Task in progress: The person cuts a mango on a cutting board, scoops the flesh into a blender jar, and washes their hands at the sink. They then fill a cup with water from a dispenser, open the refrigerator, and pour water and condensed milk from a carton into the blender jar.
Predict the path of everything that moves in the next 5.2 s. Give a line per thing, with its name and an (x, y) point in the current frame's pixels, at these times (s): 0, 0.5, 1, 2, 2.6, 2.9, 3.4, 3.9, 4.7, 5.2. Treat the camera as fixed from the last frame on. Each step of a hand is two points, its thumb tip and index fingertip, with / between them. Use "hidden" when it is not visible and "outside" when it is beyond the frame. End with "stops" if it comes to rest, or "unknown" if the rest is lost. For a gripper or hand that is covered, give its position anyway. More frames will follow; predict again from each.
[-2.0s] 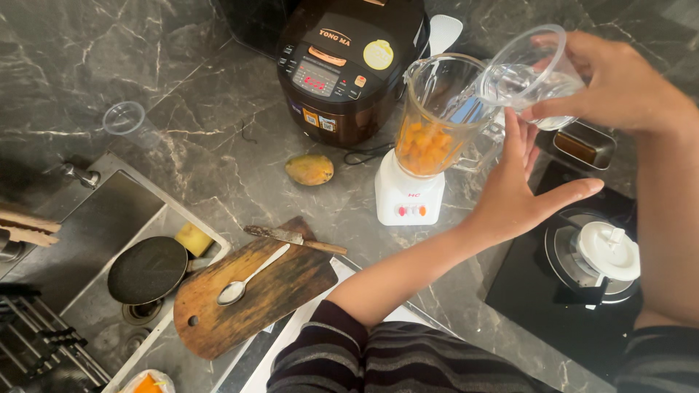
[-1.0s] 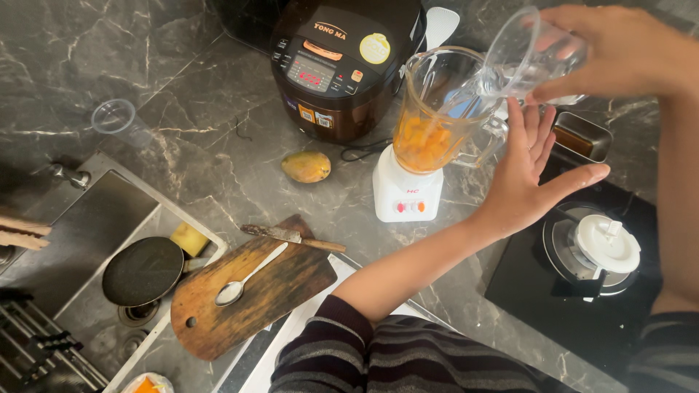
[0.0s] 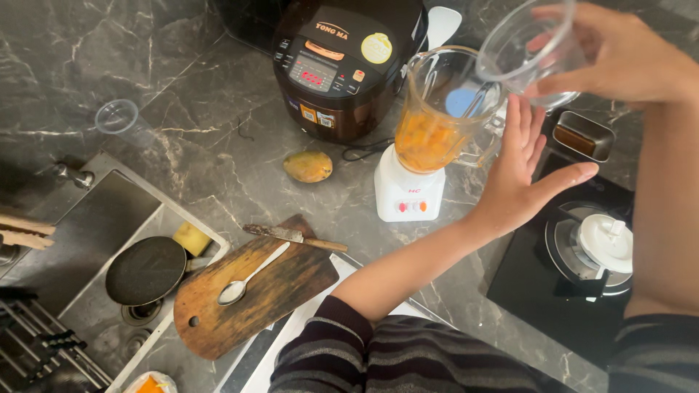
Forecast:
clear plastic cup: (532, 50) (481, 66) (569, 82) (498, 159) stops
left hand: (588, 172)/(511, 93) (578, 169)/(516, 103) (541, 214)/(499, 149) (537, 305)/(536, 258) outside unknown
right hand: (539, 91)/(537, 11) (512, 83)/(472, 23) (538, 121)/(583, 71) (536, 261)/(554, 252) outside unknown

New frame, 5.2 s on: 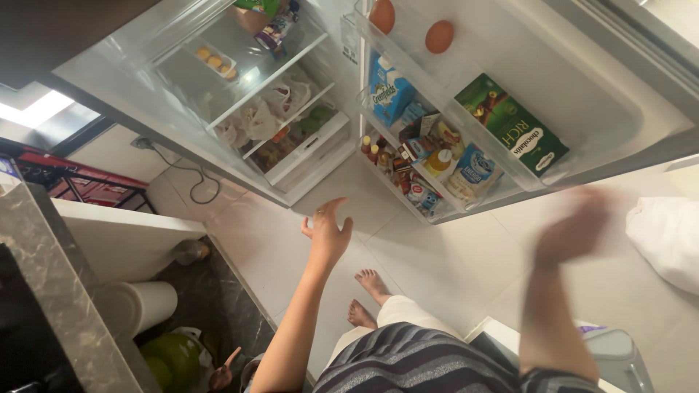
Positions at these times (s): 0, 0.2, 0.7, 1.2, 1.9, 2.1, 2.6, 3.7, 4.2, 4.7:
blue and cream condensed milk pouch: (473, 175) (473, 175) (483, 176) (307, 249) outside outside outside outside outside outside
small white screw cap: (496, 168) (498, 169) (502, 172) (306, 235) outside outside outside outside hidden hidden
left hand: (351, 220)/(346, 199) (364, 223)/(359, 202) (381, 222)/(377, 201) (339, 265)/(266, 232) outside outside outside outside outside outside
right hand: (544, 188)/(550, 177) (473, 184)/(474, 168) (497, 179)/(501, 178) (308, 240)/(310, 229) outside outside outside outside outside outside

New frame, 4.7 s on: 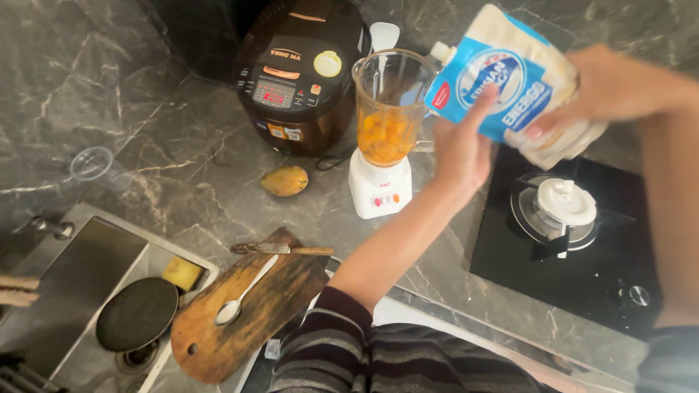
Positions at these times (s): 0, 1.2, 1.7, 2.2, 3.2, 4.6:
blue and cream condensed milk pouch: (516, 90) (530, 41) (537, 40) (548, 41) (536, 44) (534, 43)
left hand: (490, 95)/(481, 78) (511, 46)/(495, 34) (502, 41)/(495, 37) (510, 40)/(507, 35) (494, 42)/(491, 36) (506, 36)/(502, 27)
right hand: (538, 136)/(537, 106) (548, 67)/(550, 40) (553, 63)/(557, 38) (565, 59)/(572, 44) (551, 61)/(564, 49) (543, 57)/(545, 39)

